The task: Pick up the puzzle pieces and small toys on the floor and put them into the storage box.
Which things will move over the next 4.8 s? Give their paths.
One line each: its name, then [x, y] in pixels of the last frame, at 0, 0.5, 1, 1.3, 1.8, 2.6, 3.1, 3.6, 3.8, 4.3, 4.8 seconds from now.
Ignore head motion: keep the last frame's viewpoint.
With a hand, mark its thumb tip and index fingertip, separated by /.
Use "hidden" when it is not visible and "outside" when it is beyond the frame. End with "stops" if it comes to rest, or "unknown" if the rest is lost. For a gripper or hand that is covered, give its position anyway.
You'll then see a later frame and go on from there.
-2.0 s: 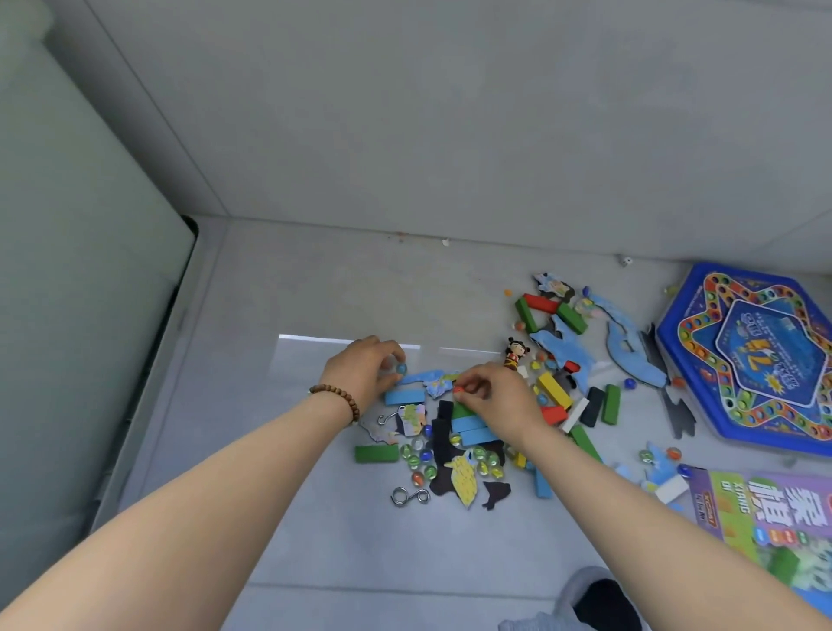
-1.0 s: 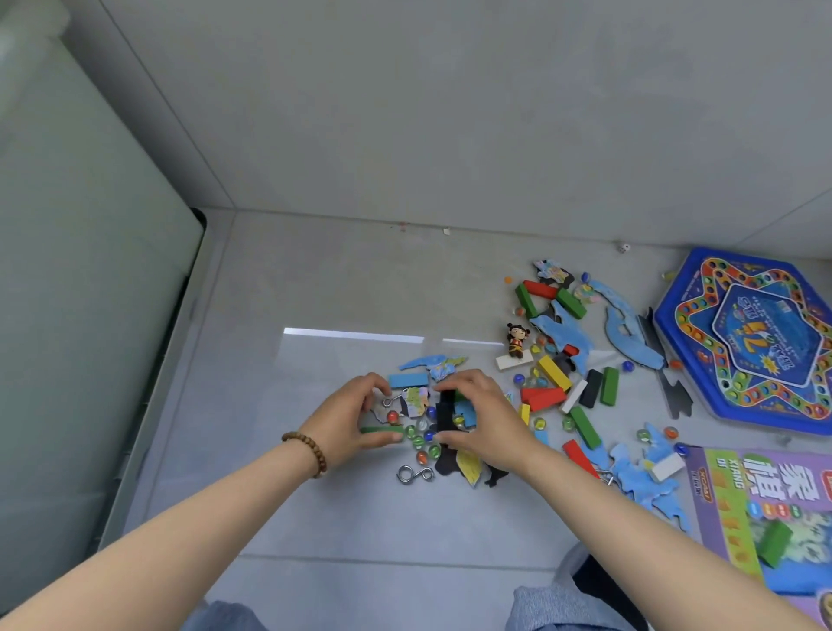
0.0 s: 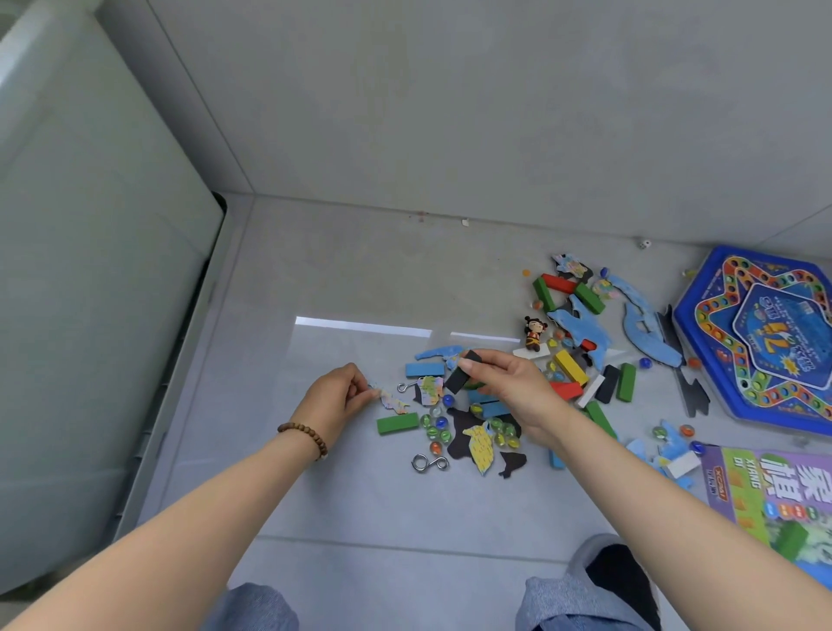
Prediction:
green wooden block: [398, 423] [398, 423] [398, 423] [398, 421] [412, 377] [445, 327] [418, 342] [423, 370] [420, 374] [419, 384] [385, 352]
green wooden block: [482, 396] [482, 396] [482, 396] [482, 396] [482, 396] [475, 380] [486, 366] [437, 360] [433, 363] [424, 365] [377, 336]
black wooden block: [462, 372] [465, 377] [527, 385] [536, 392] [520, 381] [512, 376] [520, 375] [531, 364] [536, 398] [528, 385] [532, 370]
light blue wooden block: [495, 409] [495, 409] [495, 409] [495, 409] [495, 409] [495, 409] [495, 409] [495, 409] [495, 409] [495, 374] [510, 355]
light blue wooden block: [498, 408] [498, 408] [498, 408] [498, 408] [498, 408] [498, 408] [498, 408] [498, 408] [498, 408] [498, 389] [497, 368]
handful of glass marbles: hidden hidden [371, 396] [375, 392] [381, 386] [427, 353] [416, 369] [435, 385] [430, 388] [436, 371] hidden
left hand: [375, 389]/[364, 394] [365, 388]/[342, 399] [410, 405]/[396, 405] [406, 424]/[399, 406] [415, 377]/[415, 394] [446, 317]/[455, 328] [418, 323]/[439, 335] [421, 330]/[452, 347] [423, 334]/[449, 350] [427, 346]/[441, 353] [389, 321]/[398, 327]
right hand: [459, 363]/[458, 356] [461, 364]/[450, 362] [487, 399]/[491, 384] [498, 405]/[500, 384] [483, 383]/[486, 370] [478, 378]/[486, 370] [490, 373]/[499, 367] [487, 365]/[491, 356] [500, 416]/[500, 385] [495, 389]/[502, 373] [494, 370]/[517, 349]

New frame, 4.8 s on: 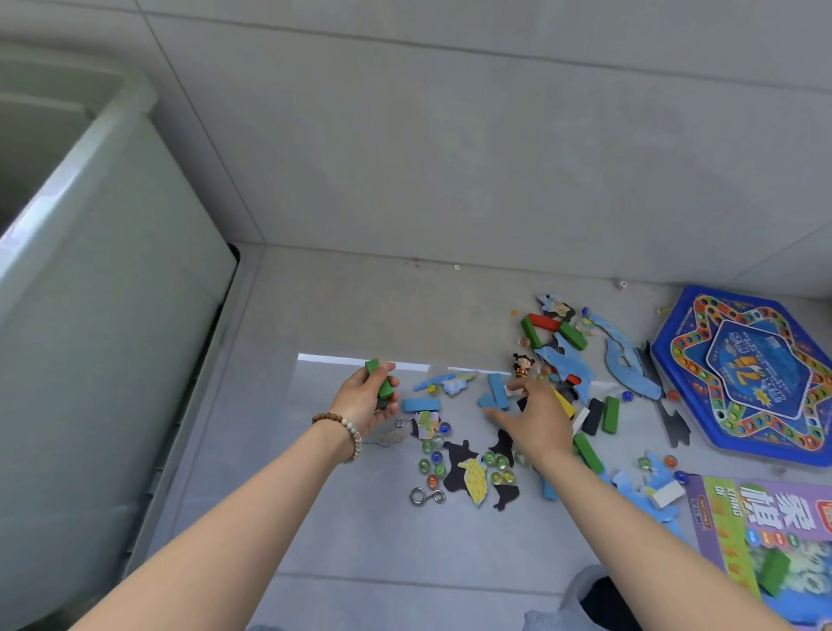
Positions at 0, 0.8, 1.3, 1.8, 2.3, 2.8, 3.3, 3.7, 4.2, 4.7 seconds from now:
green wooden block: [385, 389] [374, 400] [380, 401] [391, 396] [351, 305] outside hidden hidden hidden hidden
green wooden block: [377, 375] [379, 397] [385, 397] [396, 392] [353, 284] outside hidden hidden hidden hidden
black wooden block: [521, 403] [483, 395] [472, 400] [481, 402] [475, 304] hidden hidden hidden hidden hidden
light blue wooden block: [420, 405] [420, 405] [420, 403] [429, 397] [403, 286] outside hidden hidden hidden hidden
light blue wooden block: [499, 390] [465, 395] [453, 400] [463, 396] [456, 280] outside hidden hidden hidden hidden
light blue wooden block: [489, 402] [467, 413] [454, 418] [461, 417] [445, 309] outside hidden hidden hidden hidden
left hand: [388, 359]/[397, 365] [401, 391]/[392, 402] [405, 395]/[398, 414] [418, 389]/[412, 403] [387, 281]/[381, 286] outside outside [355, 324]/[345, 285] [415, 393]/[417, 377] [423, 388]/[422, 377]
right hand: [486, 404]/[507, 384] [451, 390]/[454, 386] [435, 395]/[446, 397] [443, 395]/[449, 391] [425, 289]/[426, 293] outside [98, 196]/[107, 142] [462, 359]/[462, 320] [453, 390]/[453, 368] [450, 394]/[454, 384]

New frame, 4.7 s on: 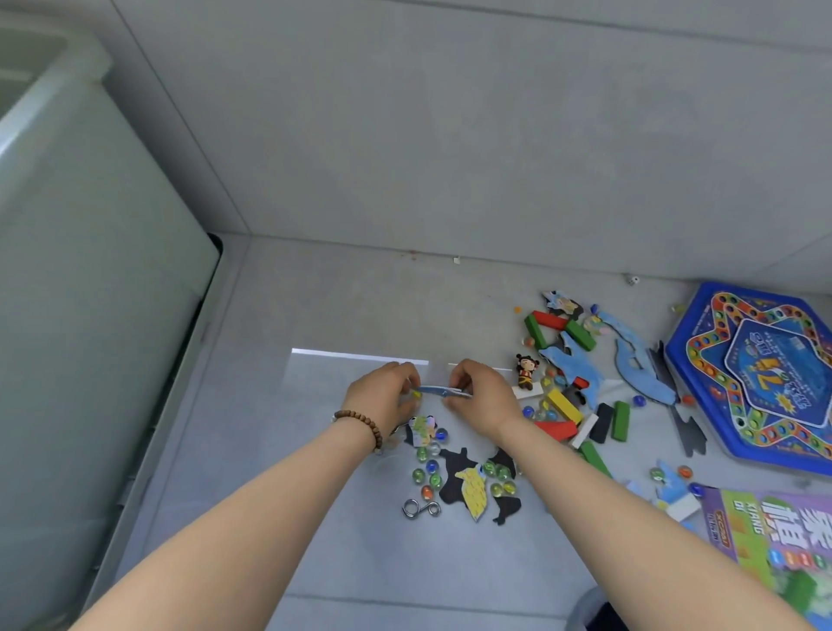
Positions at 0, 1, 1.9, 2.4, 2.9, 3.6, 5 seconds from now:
slim blue puzzle piece: [443, 390] [492, 404] [470, 407] [494, 424] [485, 446] [443, 437] [429, 432]
multicolored cartoon puzzle piece: [421, 431] hidden [422, 430] [424, 412] [420, 416] hidden [416, 414]
handful of glass marbles: [415, 393] [440, 429] [416, 423] [402, 420] [398, 442] [400, 422] hidden
left hand: [417, 391]/[417, 379] [448, 434]/[443, 425] [428, 456]/[430, 446] [433, 411]/[425, 421] [422, 417]/[433, 422] [398, 379]/[426, 399] [359, 422]/[351, 433]
right hand: [447, 397]/[452, 387] [487, 397]/[477, 408] [453, 401]/[453, 411] [481, 394]/[485, 420] [469, 423]/[486, 420] [409, 401]/[426, 410] [399, 422]/[426, 403]

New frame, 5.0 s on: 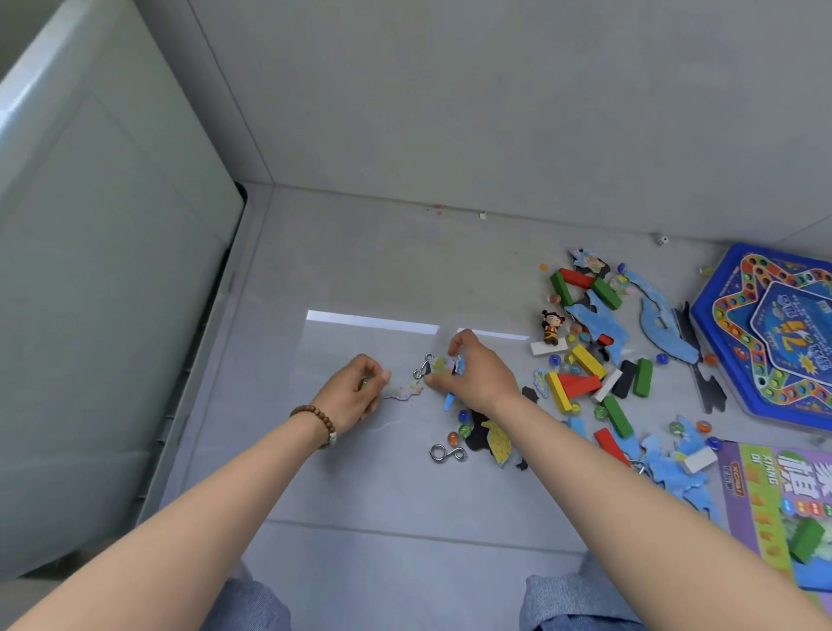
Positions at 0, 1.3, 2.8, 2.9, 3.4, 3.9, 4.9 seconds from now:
slim blue puzzle piece: [454, 384] [405, 237] hidden hidden hidden hidden hidden
multicolored cartoon puzzle piece: [442, 366] [378, 189] hidden hidden hidden hidden hidden
pale gray puzzle piece: [402, 390] [306, 163] hidden hidden hidden hidden hidden
metal double-loop puzzle: [449, 454] [449, 454] [449, 454] [449, 454] [449, 454] [450, 452] [350, 392]
small metal wire puzzle: [424, 368] [425, 364] [425, 364] [428, 359] [413, 384] [424, 423] [326, 385]
orange, blue and green marbles: [462, 429] [462, 429] [462, 429] [462, 429] [462, 429] [462, 429] [424, 393]
left hand: [387, 371]/[379, 381] [283, 183]/[268, 186] [428, 368]/[421, 345] [429, 366]/[423, 351] [408, 384]/[409, 386] [447, 452]/[436, 433] [348, 377]/[335, 398]
right hand: [426, 372]/[452, 355] [351, 198]/[367, 222] [499, 388]/[500, 366] [497, 394]/[498, 373] [485, 417]/[486, 402] [457, 411]/[457, 400] [414, 399]/[431, 385]

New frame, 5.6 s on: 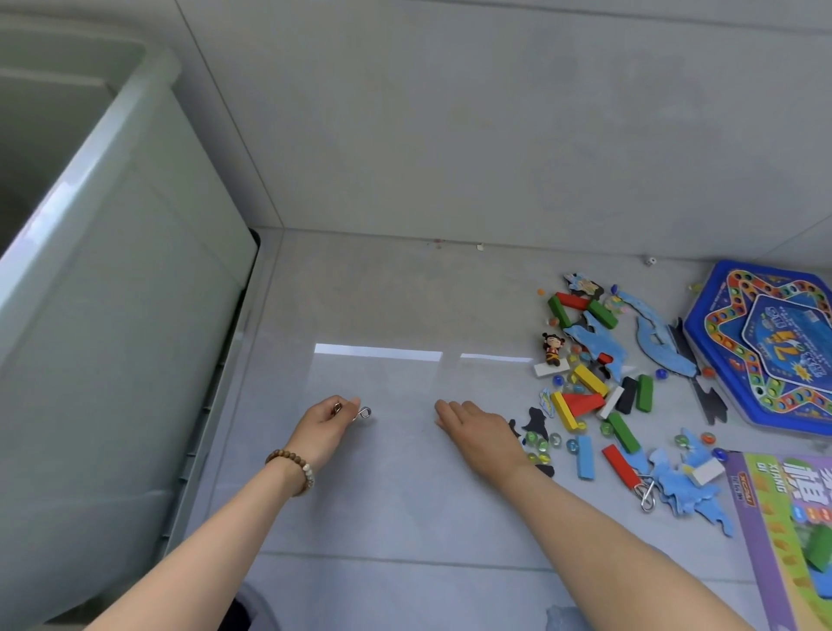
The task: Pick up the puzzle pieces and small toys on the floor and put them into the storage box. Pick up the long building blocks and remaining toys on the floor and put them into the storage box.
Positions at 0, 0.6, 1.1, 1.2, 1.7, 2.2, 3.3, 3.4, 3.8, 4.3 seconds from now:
metal double-loop puzzle: [361, 414] [348, 308] hidden hidden hidden hidden hidden hidden hidden hidden
orange, blue and green marbles: [442, 374] [452, 314] hidden hidden hidden hidden hidden hidden hidden hidden
handful of greenish glass marbles: [537, 449] [537, 449] [537, 449] [537, 449] [537, 449] [537, 449] [537, 449] [537, 449] [527, 441] [502, 434]
left hand: [356, 399]/[344, 422] [338, 281]/[314, 305] outside outside [110, 277]/[133, 222] [529, 460]/[496, 408] [545, 450]/[535, 424] [543, 449]/[537, 424] [540, 446]/[537, 427] [521, 426]/[521, 425]
right hand: [446, 422]/[448, 415] [427, 275]/[423, 291] outside outside [475, 312]/[475, 256] [599, 467]/[607, 439] [576, 457]/[586, 446] [576, 456]/[585, 443] [575, 446]/[577, 433] [559, 463]/[563, 439]

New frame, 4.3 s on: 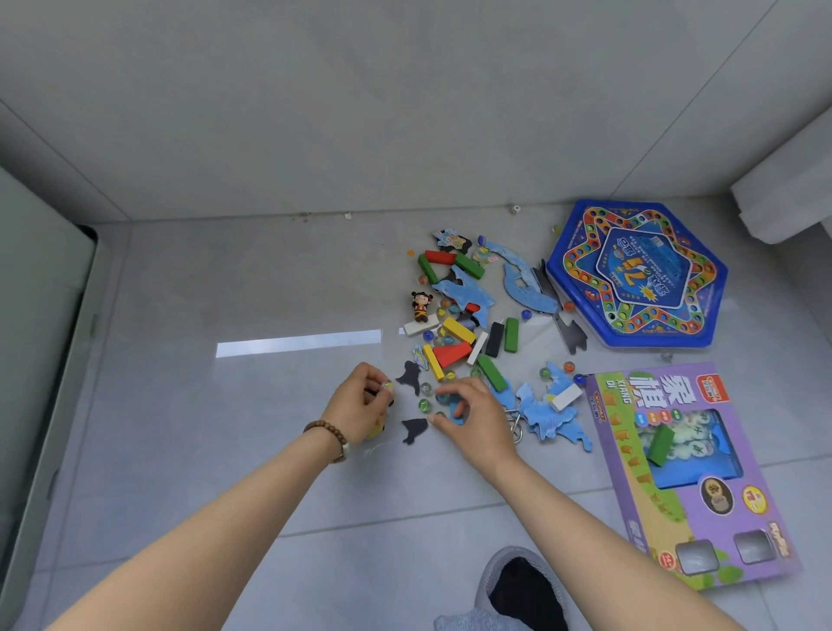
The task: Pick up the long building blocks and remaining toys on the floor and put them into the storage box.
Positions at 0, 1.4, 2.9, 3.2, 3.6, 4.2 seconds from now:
yellow wooden block: [433, 362] [433, 362] [414, 331] [45, 165] outside hidden
handful of greenish glass marbles: [369, 396] hidden [338, 368] outside hidden hidden
left hand: [390, 385]/[388, 384] [375, 381]/[367, 408] [367, 357]/[362, 360] outside outside outside
right hand: [428, 414]/[431, 390] [434, 387]/[435, 374] [405, 355]/[405, 341] [42, 229]/[25, 199] outside [285, 293]/[288, 241]

